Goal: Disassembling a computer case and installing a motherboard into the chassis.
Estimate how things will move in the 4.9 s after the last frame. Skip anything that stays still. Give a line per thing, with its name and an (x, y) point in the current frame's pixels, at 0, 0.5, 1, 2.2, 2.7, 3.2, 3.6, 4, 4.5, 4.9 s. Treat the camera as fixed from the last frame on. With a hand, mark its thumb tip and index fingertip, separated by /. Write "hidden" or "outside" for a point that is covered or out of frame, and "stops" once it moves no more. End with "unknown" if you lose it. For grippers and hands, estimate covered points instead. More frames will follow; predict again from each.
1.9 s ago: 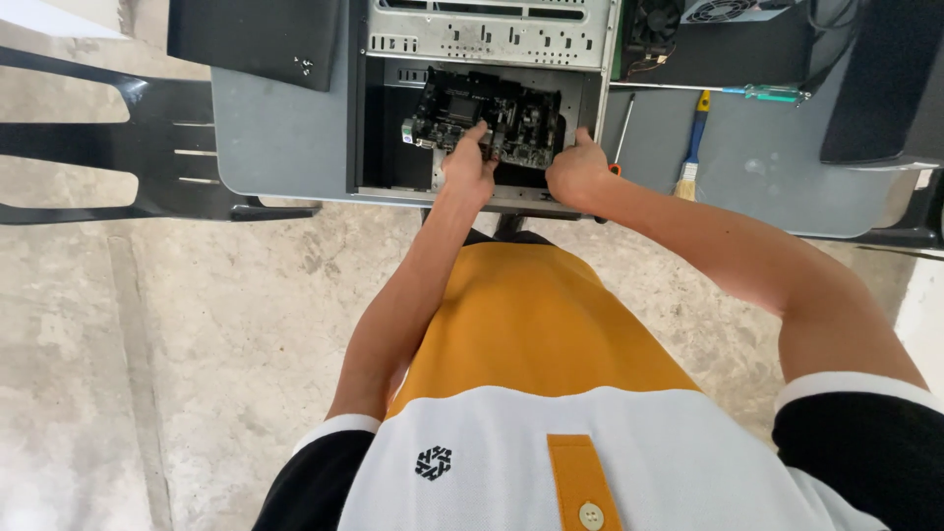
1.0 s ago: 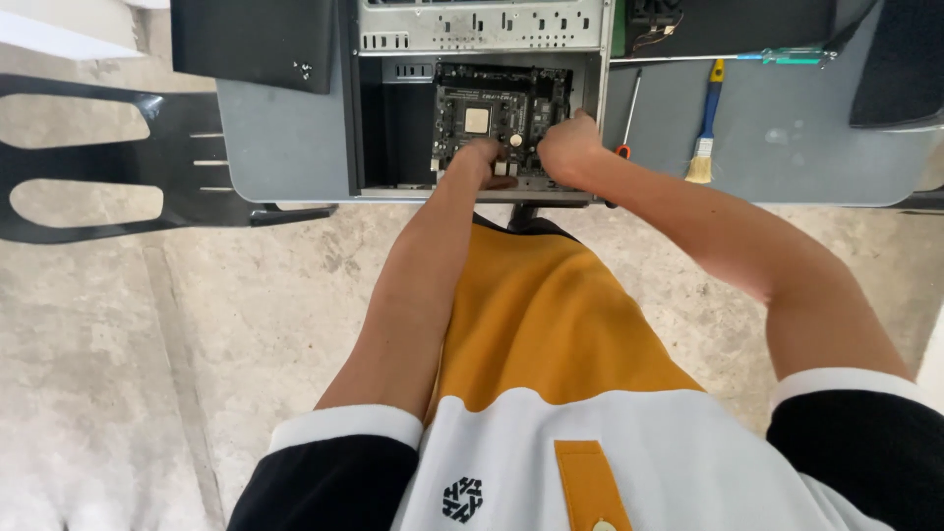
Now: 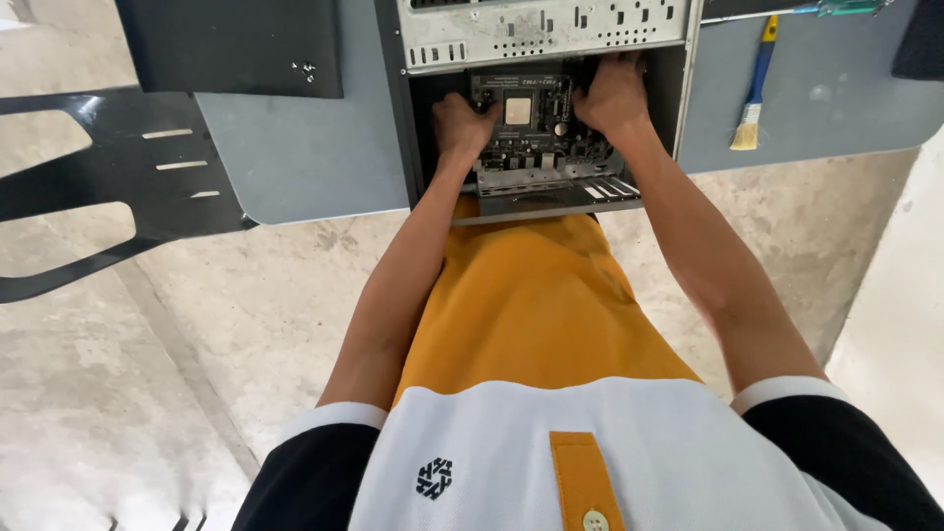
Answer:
black motherboard: (537, 118) (519, 127) stops
left hand: (502, 106)/(478, 128) (480, 118)/(458, 141) (488, 123)/(466, 141) (489, 135)/(464, 145) (492, 139)/(462, 144) (492, 142)/(456, 138) (492, 144)/(458, 138) (489, 145)/(455, 136) (486, 142)/(458, 142) (504, 223)/(477, 170)
right hand: (569, 94)/(616, 44) (546, 125)/(588, 59) (544, 123)/(597, 59) (551, 137)/(602, 62) (550, 139)/(598, 69) (551, 138)/(598, 56) (552, 138)/(590, 57) (552, 141)/(589, 62) (554, 140)/(565, 63) (557, 127)/(542, 56)

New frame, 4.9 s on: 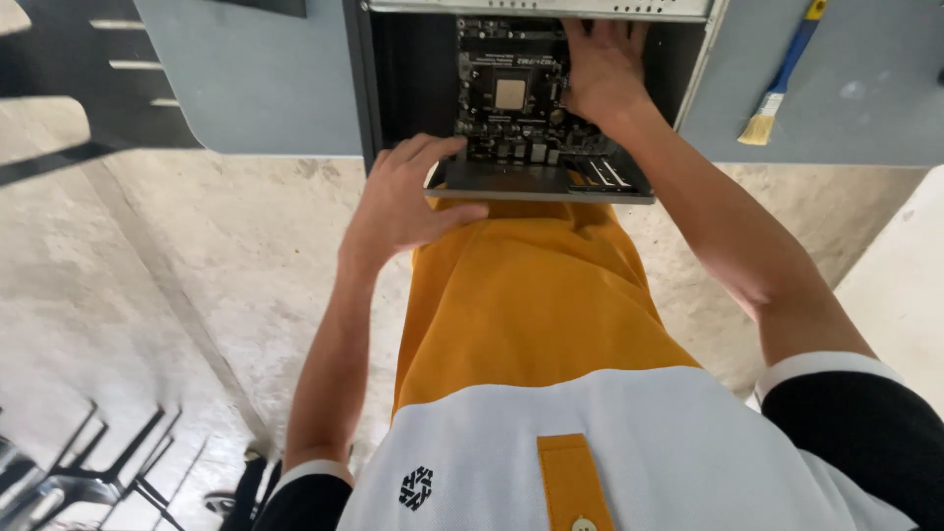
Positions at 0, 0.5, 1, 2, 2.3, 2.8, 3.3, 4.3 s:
left hand: (485, 204)/(465, 138) (476, 170)/(476, 169) (471, 178)/(476, 178) (473, 189)/(474, 181) (471, 189)/(475, 181) (454, 185)/(463, 182) (451, 184)/(461, 182) (471, 210)/(487, 156)
right hand: (566, 92)/(564, 5) (577, 66)/(568, 52) (574, 80)/(576, 73) (572, 85)/(551, 19) (578, 83)/(547, 19) (588, 74)/(548, 17) (579, 62)/(552, 33) (553, 69)/(546, 28)

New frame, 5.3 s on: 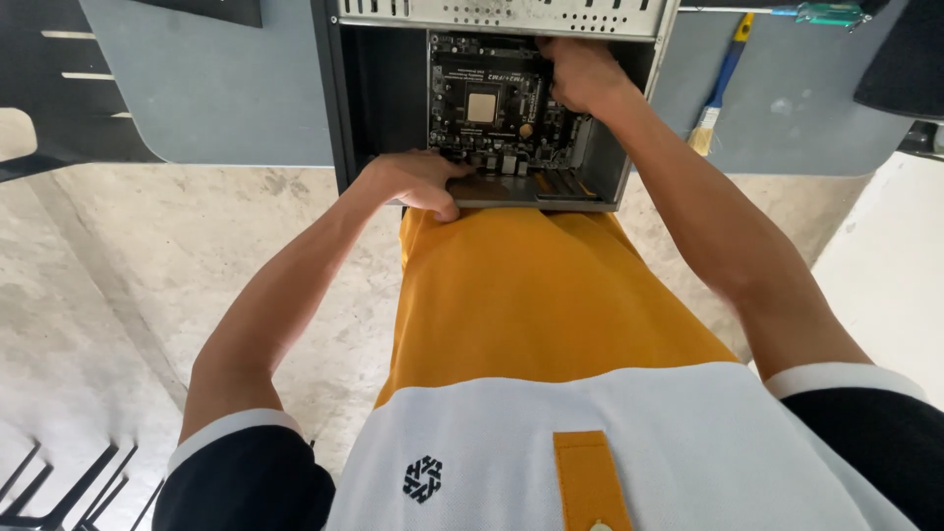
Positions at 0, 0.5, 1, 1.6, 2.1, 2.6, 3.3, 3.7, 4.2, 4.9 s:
black motherboard: (503, 103) (514, 97) (525, 76) stops
left hand: (446, 217)/(472, 169) (554, 60)/(554, 45) (574, 47)/(574, 20) (578, 39)/(583, 13) (577, 39)/(584, 8) (509, 28)/(490, 4) (490, 61)/(449, 55) (490, 67)/(452, 53) (482, 65)/(450, 55) (483, 66)/(440, 46)
right hand: (561, 78)/(542, 45) (594, 92)/(595, 88) (613, 61)/(605, 61) (608, 93)/(605, 100) (610, 85)/(601, 88) (560, 34)/(579, 20) (533, 39)/outside (535, 35)/outside (529, 31)/outside (538, 32)/outside

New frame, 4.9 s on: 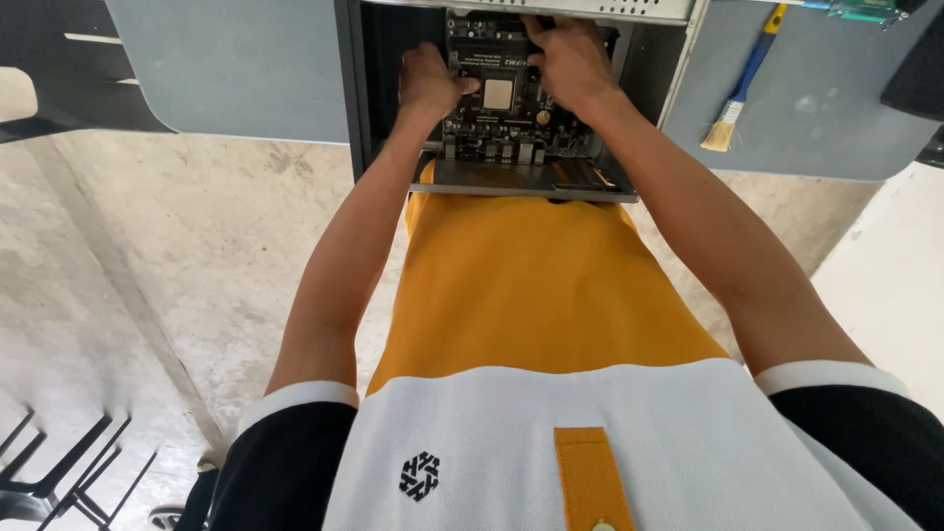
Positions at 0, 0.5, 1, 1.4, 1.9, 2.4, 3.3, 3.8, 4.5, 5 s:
left hand: (477, 81)/(435, 58) (479, 84)/(453, 75) (479, 89)/(456, 88) (465, 102)/(450, 74) (479, 67)/(454, 57) (476, 71)/(456, 71) (480, 74)/(457, 42) (479, 67)/(456, 49) (479, 65)/(451, 24) (476, 62)/(444, 18)
right hand: (534, 53)/(526, 11) (533, 55)/(521, 9) (538, 59)/(522, 11) (555, 71)/(520, 10) (471, 52)/(466, 7) (485, 60)/(466, 13) (479, 57)/(480, 18) (470, 54)/(474, 14) (482, 60)/(472, 13) (480, 60)/(470, 18)

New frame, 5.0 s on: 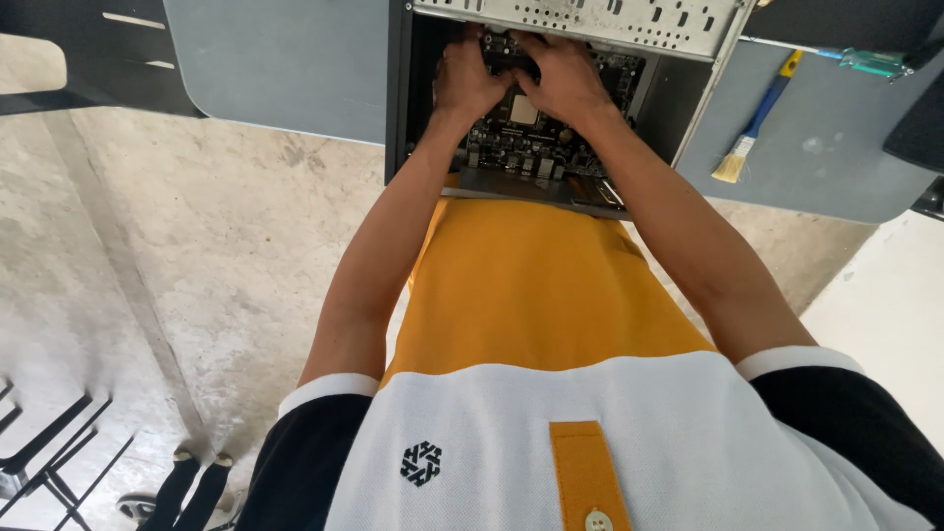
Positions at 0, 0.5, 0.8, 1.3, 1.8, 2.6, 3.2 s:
left hand: (511, 70)/(484, 24) (498, 85)/(482, 92) (460, 145)/(462, 135) (455, 150)/(448, 145) (477, 145)/(472, 140) stops
right hand: (515, 68)/(510, 26) (519, 76)/(515, 31) (522, 76)/(524, 38) (522, 75)/(526, 37) (521, 71)/(528, 34) (527, 67)/(518, 27) (530, 63)/(521, 26)

